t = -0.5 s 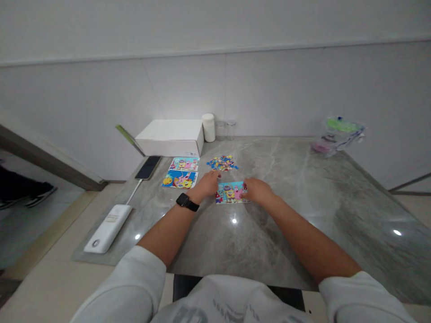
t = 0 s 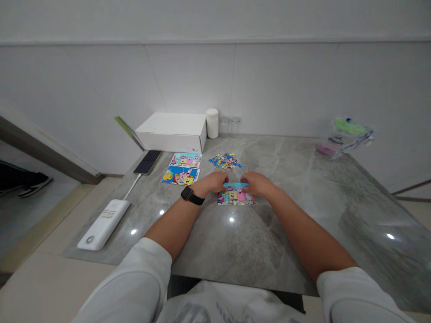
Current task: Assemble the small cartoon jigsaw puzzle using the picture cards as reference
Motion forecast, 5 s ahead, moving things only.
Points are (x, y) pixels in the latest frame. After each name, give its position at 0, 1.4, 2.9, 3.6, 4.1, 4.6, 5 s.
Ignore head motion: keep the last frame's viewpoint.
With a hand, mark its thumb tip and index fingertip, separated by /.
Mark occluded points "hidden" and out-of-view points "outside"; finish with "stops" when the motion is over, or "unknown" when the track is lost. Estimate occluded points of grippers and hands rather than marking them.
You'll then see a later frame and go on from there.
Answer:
left hand: (225, 190)/(226, 183) (224, 183)/(226, 183) (232, 176)/(230, 173) (236, 174)/(232, 174) (225, 178)/(225, 176) (222, 183)/(222, 182) (223, 187)/(224, 183)
right hand: (243, 191)/(242, 184) (241, 186)/(245, 187) (255, 180)/(251, 177) (237, 173)/(237, 175) (250, 177)/(249, 177) (229, 185)/(230, 182) (231, 187)/(229, 183)

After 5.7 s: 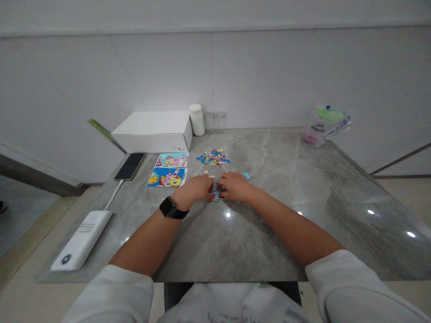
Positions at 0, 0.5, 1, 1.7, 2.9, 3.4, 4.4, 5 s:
left hand: (212, 200)/(211, 192) (210, 203)/(207, 196) (204, 196)/(205, 193) (200, 197)/(200, 197) (206, 201)/(207, 201) (202, 197)/(205, 198) (207, 203)/(207, 203) (209, 196)/(208, 196)
right hand: (219, 196)/(219, 188) (216, 201)/(214, 195) (217, 205)/(215, 199) (209, 195)/(208, 191) (217, 201)/(213, 199) (213, 198)/(212, 197) (218, 200)/(215, 196) (216, 192)/(214, 193)

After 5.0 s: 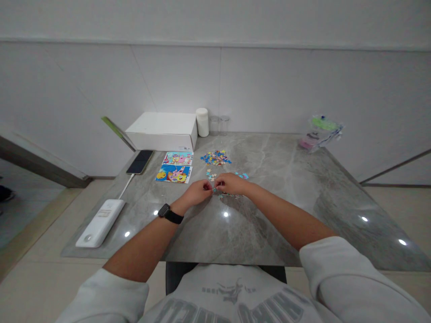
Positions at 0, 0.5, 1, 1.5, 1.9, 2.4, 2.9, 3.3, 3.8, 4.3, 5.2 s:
light-blue cartoon jigsaw puzzle: (217, 186) (223, 188) (231, 186) (225, 184) (226, 185) (227, 184) (226, 183) (228, 184) (228, 183) (235, 185) (246, 189)
left hand: (211, 192)/(210, 192) (211, 186)/(213, 187) (224, 195)/(224, 192) (222, 195)/(222, 193) (220, 190)/(221, 190) (227, 185)/(224, 183) (220, 187)/(222, 187) (226, 182)/(226, 179) (223, 188)/(222, 188) (227, 179)/(227, 175) (241, 192)/(242, 191)
right hand: (218, 189)/(215, 190) (224, 185)/(224, 184) (243, 189)/(241, 187) (227, 194)/(225, 193) (233, 191)/(231, 192) (229, 184)/(228, 181) (229, 186)/(227, 188) (231, 181)/(230, 184) (233, 188)/(233, 191) (242, 179)/(239, 174) (257, 191)/(255, 188)

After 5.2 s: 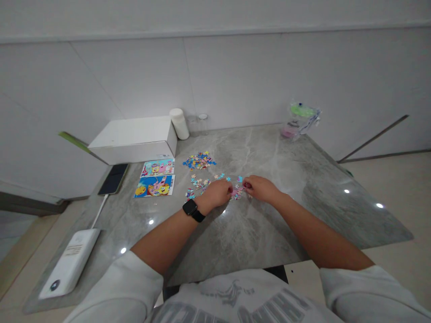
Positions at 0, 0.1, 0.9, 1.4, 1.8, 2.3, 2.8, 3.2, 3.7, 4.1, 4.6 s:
light-blue cartoon jigsaw puzzle: (234, 189) (231, 188) (226, 190) (230, 189) (225, 189) (226, 189) (226, 190) (230, 189) (220, 188) (230, 189) (227, 189)
left hand: (229, 194)/(230, 193) (226, 191)/(228, 192) (228, 196)/(224, 193) (228, 192)/(225, 190) (219, 190)/(222, 188) (223, 190)/(221, 187) (224, 186)/(222, 188) (227, 190)/(227, 184) (240, 196)/(240, 195) (229, 188)/(230, 188) (219, 185)/(219, 187)
right hand: (246, 189)/(243, 187) (240, 193)/(236, 187) (232, 196)/(233, 194) (236, 184)/(232, 182) (232, 190)/(228, 189) (232, 189)/(230, 189) (230, 184)/(227, 185) (241, 195)/(236, 193) (246, 195)/(243, 194) (239, 192)/(237, 188) (247, 175)/(246, 176)

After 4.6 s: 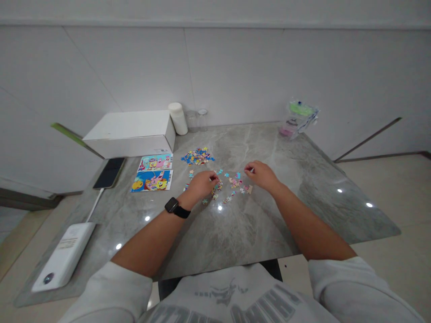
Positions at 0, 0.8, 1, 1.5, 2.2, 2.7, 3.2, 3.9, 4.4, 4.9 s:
light-blue cartoon jigsaw puzzle: (226, 185) (216, 185) (213, 185) (216, 185) (216, 185) (215, 186) (212, 187) (208, 187) (210, 188) (216, 185)
left hand: (217, 180)/(218, 182) (182, 176)/(183, 175) (189, 181)/(191, 179) (178, 185)/(181, 184) (177, 185)/(180, 183) (196, 176)/(197, 172) (196, 177)/(198, 177) (183, 189)/(184, 187) (192, 195)/(199, 194) (189, 174)/(191, 170)
right hand: (246, 172)/(245, 172) (250, 185)/(247, 186) (235, 180)/(233, 180) (243, 173)/(236, 172) (240, 175)/(241, 174) (218, 176)/(216, 175) (210, 181)/(208, 178) (213, 181)/(209, 178) (211, 179)/(208, 178) (245, 181)/(242, 179)

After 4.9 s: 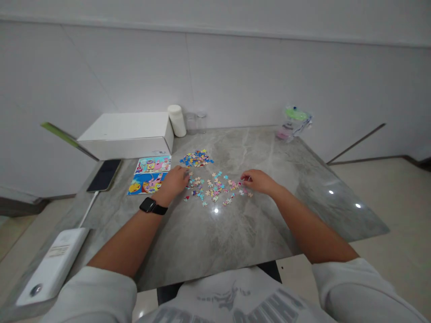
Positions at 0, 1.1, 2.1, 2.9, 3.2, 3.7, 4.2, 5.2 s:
light-blue cartoon jigsaw puzzle: (215, 188) (218, 189) (217, 190) (216, 195) (219, 193) (236, 173) (237, 158) (237, 154)
left hand: (188, 177)/(190, 173) (198, 195)/(197, 183) (202, 181)/(206, 180) (197, 209)/(193, 190) (211, 208)/(208, 196) (232, 184)/(228, 175) (229, 165)/(228, 159) (230, 160)/(231, 160)
right hand: (244, 183)/(241, 182) (244, 195)/(241, 194) (222, 177)/(216, 175) (234, 193)/(233, 185) (228, 205)/(230, 188) (242, 180)/(243, 171) (245, 164)/(245, 157) (239, 167)/(237, 167)

